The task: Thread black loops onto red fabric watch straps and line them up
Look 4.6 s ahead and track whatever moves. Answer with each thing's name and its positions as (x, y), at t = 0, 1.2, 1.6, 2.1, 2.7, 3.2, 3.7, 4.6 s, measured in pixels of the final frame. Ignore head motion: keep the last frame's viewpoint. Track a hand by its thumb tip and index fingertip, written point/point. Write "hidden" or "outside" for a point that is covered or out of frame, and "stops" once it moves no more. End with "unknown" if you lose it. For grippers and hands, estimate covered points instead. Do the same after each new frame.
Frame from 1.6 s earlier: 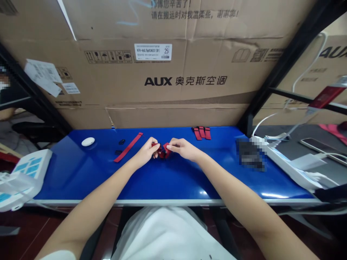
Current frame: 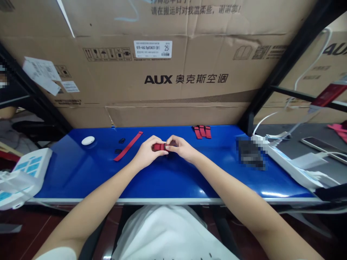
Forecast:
red fabric watch strap: (159, 147) (164, 146) (164, 145) (162, 145) (162, 144) (162, 144) (162, 144) (190, 131)
red fabric watch strap: (129, 146) (129, 146) (129, 146) (129, 146) (129, 146) (129, 146) (129, 146) (157, 147)
black strap buckle: hidden (174, 146) (168, 142) (162, 137) (162, 137) (162, 137) (162, 137) hidden
left hand: (168, 154)/(166, 145) (162, 146)/(156, 143) (161, 149)/(161, 148) (164, 153)/(166, 150) (158, 150)/(157, 143) (158, 151)/(157, 142) (157, 150)/(156, 142) (162, 156)/(169, 148)
right hand: (166, 148)/(168, 146) (170, 150)/(165, 143) (171, 146)/(166, 137) (172, 147)/(169, 140) (168, 150)/(167, 140) (168, 149)/(167, 141) (168, 150)/(167, 140) (184, 144)/(181, 136)

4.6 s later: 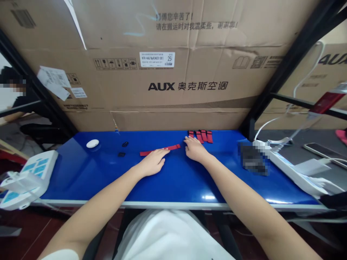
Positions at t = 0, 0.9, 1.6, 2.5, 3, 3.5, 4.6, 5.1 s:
red fabric watch strap: (160, 150) (166, 157) (163, 160) (162, 154) (174, 147) (169, 147) (163, 151) (168, 155)
black strap buckle: (125, 144) hidden (147, 149) hidden hidden hidden hidden hidden
black keeper loop: (121, 155) (121, 155) (121, 155) (121, 155) (120, 152) (134, 151) hidden hidden
right hand: (185, 148)/(183, 140) (165, 157)/(165, 155) (164, 159)/(165, 157) (166, 153)/(165, 150) (171, 144)/(173, 146) (170, 147)/(172, 149) (165, 152)/(167, 153) (169, 154)/(173, 156)

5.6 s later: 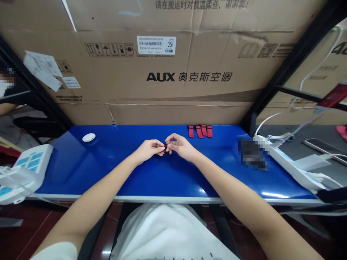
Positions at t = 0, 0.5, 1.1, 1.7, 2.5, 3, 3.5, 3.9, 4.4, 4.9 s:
black keeper loop: hidden (174, 144) (167, 142) hidden hidden hidden hidden (165, 143) stops
left hand: (167, 149)/(164, 147) (152, 142)/(149, 143) (150, 142)/(150, 144) (160, 139)/(157, 142) (167, 148)/(165, 142) (168, 150)/(167, 141) (167, 150)/(163, 144) (167, 149)/(163, 142) (163, 148)/(160, 142) (165, 146)/(161, 143)
right hand: (168, 146)/(167, 142) (174, 150)/(176, 145) (176, 142)/(179, 145) (167, 144)/(172, 143) (166, 144)/(170, 143) (167, 145)/(170, 142) (170, 148)/(164, 138) (167, 149)/(162, 139) (169, 147)/(165, 140) (169, 150)/(165, 143)

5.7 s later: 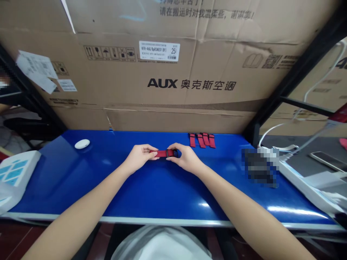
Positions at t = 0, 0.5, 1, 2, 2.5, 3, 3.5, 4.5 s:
red fabric watch strap: (165, 153) (162, 151) (158, 146) (158, 149) (158, 149) (163, 153) (163, 157) (173, 142)
black strap buckle: (177, 153) (163, 148) (158, 141) stops
black keeper loop: (167, 153) hidden hidden (158, 145) stops
left hand: (159, 154)/(157, 151) (159, 162)/(165, 161) (162, 154)/(161, 154) unknown
right hand: (168, 158)/(167, 151) (168, 155)/(166, 148) (163, 156)/(165, 144) (164, 157)/(164, 145) unknown

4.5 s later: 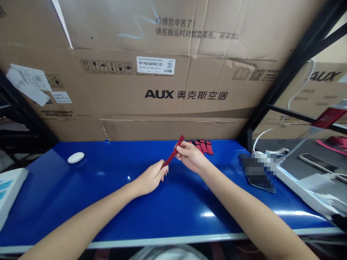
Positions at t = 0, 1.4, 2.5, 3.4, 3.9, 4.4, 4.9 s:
red fabric watch strap: hidden (178, 152) (163, 166) (159, 167) (162, 168) (168, 152) (179, 154)
red fabric watch strap: (173, 152) (132, 164) stops
black strap buckle: hidden (179, 146) hidden hidden hidden hidden (122, 149)
left hand: (167, 167)/(168, 173) (124, 153)/(124, 152) (135, 154)/(133, 155) (166, 172)/(165, 164) (165, 173)/(165, 166) (167, 170)/(166, 170) (130, 148)/(127, 155)
right hand: (175, 148)/(176, 149) (169, 166)/(172, 160) (171, 168)/(170, 163) (164, 166)/(168, 167) (168, 165)/(173, 167) (169, 155)/(168, 158) (183, 143)/(183, 147)

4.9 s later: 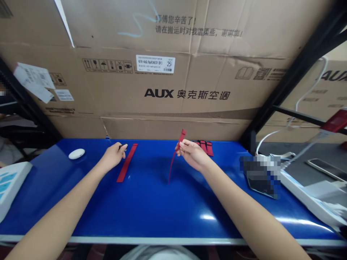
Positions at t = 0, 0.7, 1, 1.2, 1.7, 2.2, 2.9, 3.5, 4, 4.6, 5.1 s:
red fabric watch strap: (175, 154) (157, 175) (155, 175) (153, 175) (133, 163) (130, 161) stops
red fabric watch strap: (198, 144) (198, 144) (198, 144) (198, 144) (198, 147) (168, 159) (158, 169) (161, 170) (159, 169) (172, 151) (172, 157)
black keeper loop: hidden (148, 164) (141, 165) (137, 166) (126, 168) (115, 170) (115, 170) (115, 170) (115, 170) (115, 170) hidden
left hand: (128, 146)/(126, 154) (151, 163)/(149, 168) (120, 160)/(117, 160) (138, 156)/(132, 159) (139, 155)/(135, 159) (155, 164)/(154, 157) (162, 173)/(162, 169) (160, 174)/(162, 168) (159, 173)/(159, 169) (156, 163)/(157, 165) (129, 149)/(127, 151)
right hand: (180, 144)/(181, 147) (160, 157)/(163, 160) (160, 157)/(165, 161) (159, 158)/(163, 162) (184, 154)/(192, 150) (174, 157)/(171, 151) (162, 167)/(163, 168) (162, 170)/(166, 169) (161, 167)/(164, 168) (176, 146)/(177, 148) (181, 143)/(184, 146)

